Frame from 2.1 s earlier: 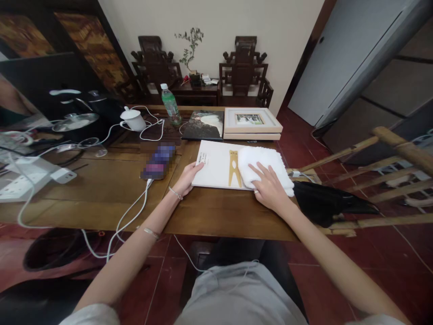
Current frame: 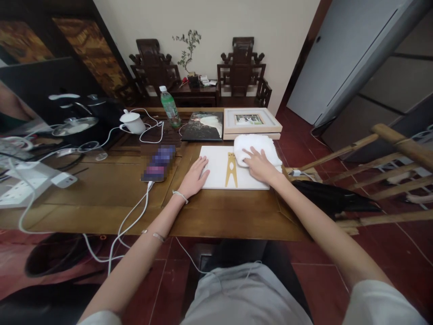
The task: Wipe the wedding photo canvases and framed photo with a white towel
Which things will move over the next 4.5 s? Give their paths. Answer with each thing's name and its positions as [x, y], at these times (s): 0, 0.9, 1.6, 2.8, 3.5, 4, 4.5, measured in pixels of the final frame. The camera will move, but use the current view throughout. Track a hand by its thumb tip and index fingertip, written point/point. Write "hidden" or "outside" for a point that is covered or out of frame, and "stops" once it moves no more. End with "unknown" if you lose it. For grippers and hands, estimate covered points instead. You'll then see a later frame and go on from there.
white folded towel: [256, 151] [258, 155] [258, 155] [259, 158] [257, 151] [266, 182] [247, 154]
right hand: [255, 166]/[243, 162] [255, 172]/[244, 168] [255, 169]/[245, 166] [248, 176]/[244, 172] [250, 164]/[245, 162] [266, 208]/[255, 207] [239, 163]/[232, 160]

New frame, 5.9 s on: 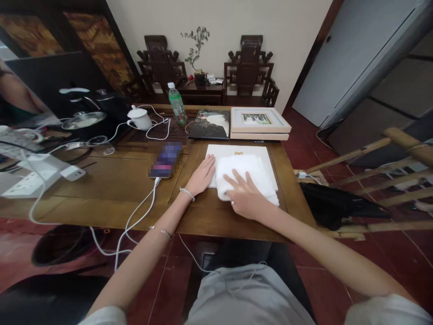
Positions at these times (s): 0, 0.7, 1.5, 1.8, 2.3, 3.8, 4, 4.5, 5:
white folded towel: [245, 178] [245, 183] [233, 175] [243, 169] [225, 145] [260, 147] [267, 160] [267, 162] [270, 166]
left hand: [215, 166]/[216, 158] [213, 169]/[217, 159] [207, 157]/[210, 150] [215, 164]/[217, 157] [216, 169]/[220, 160] stops
right hand: [234, 198]/[226, 195] [229, 206]/[224, 204] [226, 199]/[217, 201] [235, 184]/[227, 183] [214, 153]/[209, 152] [262, 152]/[256, 156] [271, 172]/[266, 177] [268, 174]/[264, 179] [265, 180]/[259, 180]

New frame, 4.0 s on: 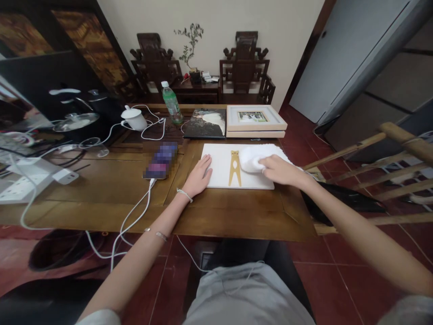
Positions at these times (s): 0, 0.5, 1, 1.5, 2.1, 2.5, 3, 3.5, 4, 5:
white folded towel: [262, 158] [263, 160] [266, 164] [263, 168] [267, 176] [262, 161] [248, 176] [242, 157] [242, 177] [244, 184]
right hand: [267, 170]/[262, 175] [264, 172]/[261, 177] [261, 178]/[255, 179] [264, 179]/[260, 183] [263, 200]/[253, 199] [255, 175]/[247, 173] [238, 197]/[228, 195] [232, 171]/[224, 170] [229, 197]/[222, 196] [231, 206]/[223, 205]

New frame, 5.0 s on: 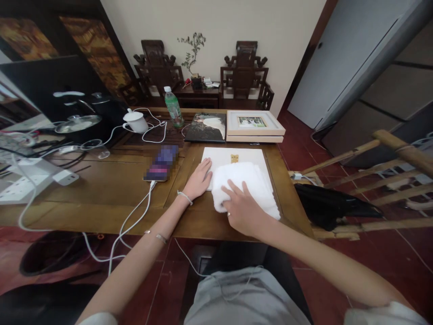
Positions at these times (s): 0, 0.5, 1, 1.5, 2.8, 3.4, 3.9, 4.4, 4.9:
white folded towel: [244, 187] [237, 156] [241, 183] [228, 158] [245, 148] [269, 177] [260, 158] [266, 173] [264, 167]
left hand: [211, 172]/[214, 162] [212, 172]/[215, 161] [210, 172]/[214, 161] [206, 163]/[207, 152] [213, 171]/[216, 163] stops
right hand: [230, 209]/[222, 208] [224, 171]/[218, 167] [226, 203]/[219, 201] [216, 174]/[211, 171] [237, 145]/[233, 147] [268, 196]/[264, 199] [261, 171]/[250, 171] [270, 192]/[261, 195] [266, 187]/[255, 187]

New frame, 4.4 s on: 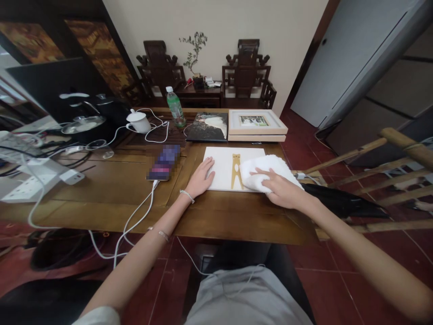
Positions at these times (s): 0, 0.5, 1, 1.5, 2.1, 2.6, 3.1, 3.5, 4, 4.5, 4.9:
white folded towel: [269, 172] [266, 167] [261, 154] [270, 179] [262, 155] [271, 179] [266, 162] [269, 181] [254, 161] [247, 172] [243, 162]
right hand: [272, 192]/[263, 194] [268, 186]/[257, 186] [260, 167]/[253, 167] [274, 202]/[263, 203] [259, 165]/[253, 166] [274, 199]/[263, 201] [266, 178]/[257, 176] [278, 197]/[266, 198] [247, 174]/[239, 172] [241, 187]/[230, 184] [236, 176]/[227, 173]

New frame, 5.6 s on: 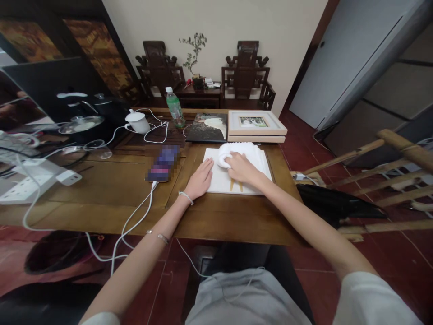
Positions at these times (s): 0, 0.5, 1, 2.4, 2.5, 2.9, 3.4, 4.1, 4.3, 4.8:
white folded towel: [242, 157] [242, 182] [232, 163] [265, 156] [268, 168] [270, 172] [269, 169] [263, 152] [265, 160] [268, 169]
left hand: [212, 172]/[216, 161] [212, 172]/[216, 162] [207, 163]/[210, 155] [213, 172]/[216, 163] stops
right hand: [233, 168]/[225, 166] [236, 203]/[224, 201] [224, 177]/[216, 175] [267, 164]/[261, 166] [272, 181]/[265, 182] [271, 185]/[263, 186] [268, 185]/[259, 184] [261, 159]/[257, 162] [264, 173]/[257, 174] [267, 183]/[259, 184]

